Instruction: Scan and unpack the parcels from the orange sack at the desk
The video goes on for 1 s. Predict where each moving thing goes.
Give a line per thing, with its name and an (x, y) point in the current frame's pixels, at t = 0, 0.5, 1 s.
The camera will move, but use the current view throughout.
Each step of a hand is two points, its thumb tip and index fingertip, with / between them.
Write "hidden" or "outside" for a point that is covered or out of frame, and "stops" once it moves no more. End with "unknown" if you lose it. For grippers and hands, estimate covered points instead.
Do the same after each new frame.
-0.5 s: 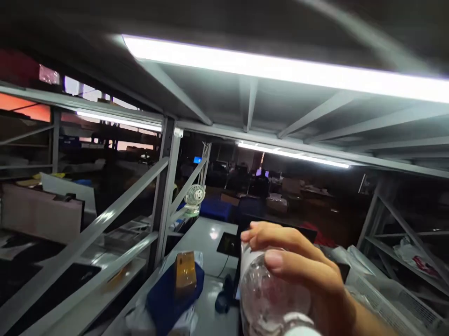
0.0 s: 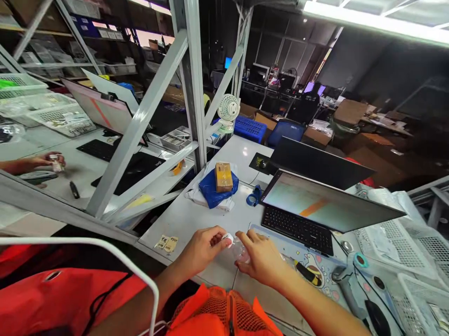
clear plastic water bottle: (241, 251) (242, 269) (247, 280)
white bottle cap: (228, 240) (230, 254) hidden
left hand: (231, 240)/(228, 242) (230, 256)/(232, 255) (236, 248)/(239, 245)
right hand: (238, 265)/(236, 240) (238, 283)/(234, 259) (237, 285)/(230, 263)

